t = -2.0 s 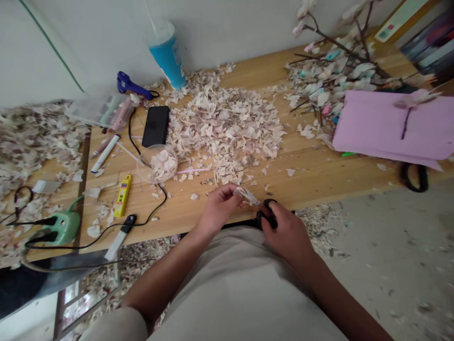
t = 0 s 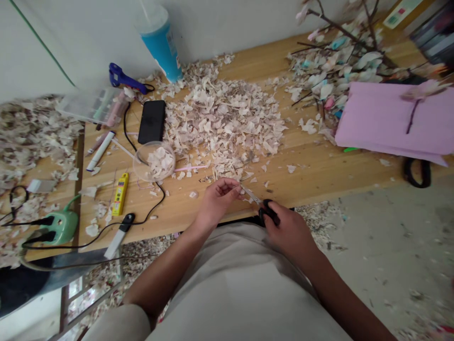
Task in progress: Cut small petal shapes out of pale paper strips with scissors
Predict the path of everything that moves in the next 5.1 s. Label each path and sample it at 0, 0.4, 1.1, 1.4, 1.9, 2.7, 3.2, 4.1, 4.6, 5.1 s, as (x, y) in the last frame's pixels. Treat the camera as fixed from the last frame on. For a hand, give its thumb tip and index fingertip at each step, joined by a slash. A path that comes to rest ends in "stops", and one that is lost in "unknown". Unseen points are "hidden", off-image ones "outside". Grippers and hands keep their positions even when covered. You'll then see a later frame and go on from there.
black-handled scissors: (261, 205) (260, 206) (260, 208) (261, 208) (263, 207) (260, 209) (265, 202) (259, 204) (259, 205) (273, 203)
left hand: (244, 187)/(240, 187) (244, 190)/(237, 187) (241, 189)/(239, 188) (243, 190)/(243, 188) (247, 191)/(244, 190) (248, 190)/(242, 187) (243, 185)/(238, 185) (245, 187)/(241, 187) (241, 186)/(241, 188) (180, 164)/(177, 162)

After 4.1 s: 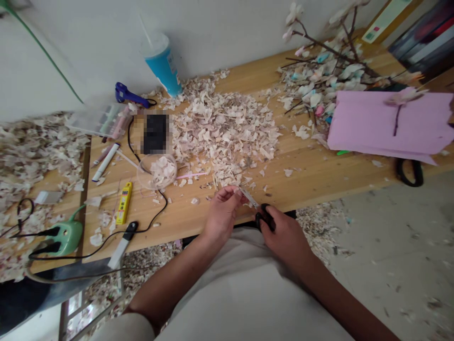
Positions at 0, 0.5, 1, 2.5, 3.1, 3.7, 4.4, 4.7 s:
black-handled scissors: (259, 208) (259, 209) (273, 207) (268, 194) (262, 181) (242, 230) (289, 206) (299, 200)
left hand: (243, 191)/(241, 192) (240, 191)/(241, 193) (182, 172)/(180, 170) (228, 196)/(224, 181) (234, 214)/(247, 203) (225, 206)/(234, 192) (279, 232)/(287, 225) (254, 225)/(265, 215)
right hand: (262, 219)/(261, 214) (263, 220)/(262, 216) (272, 216)/(270, 211) (268, 201)/(265, 195) (263, 190)/(256, 182) (256, 226)/(244, 227) (287, 209)/(279, 196) (294, 203)/(291, 191)

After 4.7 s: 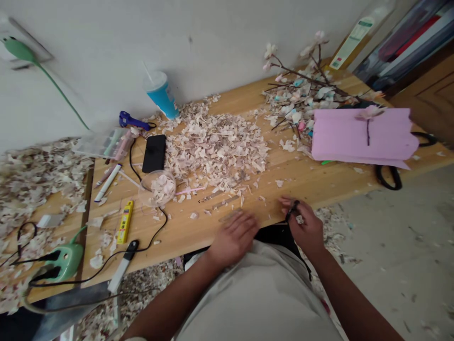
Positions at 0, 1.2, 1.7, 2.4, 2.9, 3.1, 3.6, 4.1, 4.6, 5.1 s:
black-handled scissors: (292, 209) (249, 196) (270, 191) (306, 196) (337, 214) (346, 225) (330, 229) (327, 234) (312, 225) (260, 247)
left hand: (252, 237)/(262, 226) (220, 209)/(222, 195) (245, 237)/(252, 218) (285, 231)/(279, 200) (286, 229)/(285, 208) (290, 228)/(283, 201) (275, 206)/(269, 188) (283, 204)/(278, 185) (225, 194)/(227, 183) (228, 185)/(229, 184)
right hand: (288, 212)/(284, 201) (256, 201)/(250, 194) (263, 202)/(258, 191) (302, 205)/(300, 192) (316, 214)/(313, 202) (326, 222)/(319, 210) (310, 226)/(304, 212) (304, 230)/(298, 216) (297, 224)/(292, 214) (273, 244)/(261, 233)

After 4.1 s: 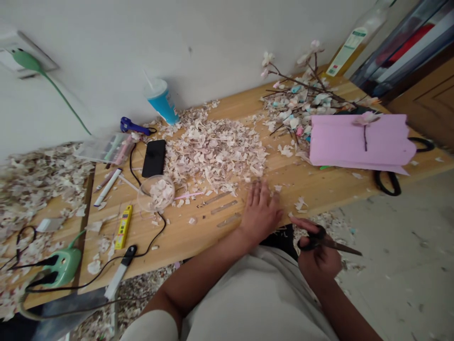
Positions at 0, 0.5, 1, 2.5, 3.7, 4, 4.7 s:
black-handled scissors: (325, 242) (310, 232) (259, 254) (242, 188) (255, 242) (245, 243) (250, 233)
small pale paper piece: hidden hidden hidden (210, 209) (212, 213) (225, 219) (228, 212)
left hand: (282, 210)/(276, 191) (223, 199)/(226, 188) (226, 190)/(228, 189) (210, 210)/(208, 206) (213, 222)/(206, 206) (229, 229)/(220, 209) (233, 218)/(224, 206)
right hand: (302, 237)/(296, 223) (295, 231)/(290, 220) (271, 251)/(259, 240) (244, 197)/(242, 186) (249, 252)/(248, 243) (239, 256)/(243, 249) (249, 247)/(250, 239)

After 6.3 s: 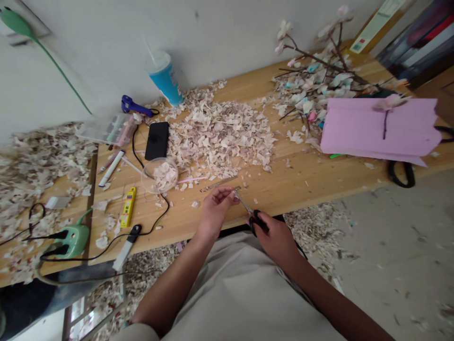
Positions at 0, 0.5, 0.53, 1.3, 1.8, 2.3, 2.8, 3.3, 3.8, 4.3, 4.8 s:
black-handled scissors: (252, 214) (252, 215) (252, 215) (253, 216) (255, 216) (256, 217) (257, 216) (259, 215) (260, 215) (262, 217) (265, 219)
small pale paper piece: (236, 194) (235, 194) (234, 194) (234, 196) (236, 197) (238, 197) (241, 195) (243, 195) (243, 197) (244, 199) (243, 203)
left hand: (236, 194)/(233, 191) (237, 195)/(230, 188) (237, 195)/(230, 188) (238, 199)/(228, 184) (240, 202)/(233, 182) (243, 203)/(239, 183) (243, 198)/(243, 199) (245, 197)/(244, 198) (248, 201)/(243, 203) (247, 201)/(245, 203) (248, 206)/(243, 205)
right hand: (254, 224)/(252, 222) (255, 225)/(252, 222) (255, 225)/(252, 222) (256, 227)/(253, 223) (256, 227)/(256, 227) (260, 227)/(257, 226) (261, 227)/(259, 225) (262, 225)/(259, 221) (264, 225)/(260, 221) (268, 226)/(265, 222) (271, 228)/(271, 228)

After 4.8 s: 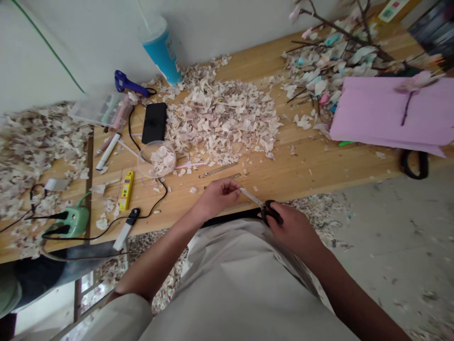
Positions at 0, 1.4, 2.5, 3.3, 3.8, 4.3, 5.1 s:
small pale paper piece: (241, 189) (239, 193) (247, 203) (254, 218) (240, 194) (247, 185) hidden
left hand: (246, 192)/(241, 192) (246, 198)/(244, 199) (248, 204)/(250, 202) (258, 231)/(255, 210) (241, 195)/(243, 197) (249, 186)/(251, 189) (284, 231)/(294, 215)
right hand: (269, 215)/(269, 216) (271, 216)/(272, 217) (255, 211)/(260, 200) (257, 222)/(256, 209) (254, 219)/(258, 210) (263, 213)/(263, 209) unknown

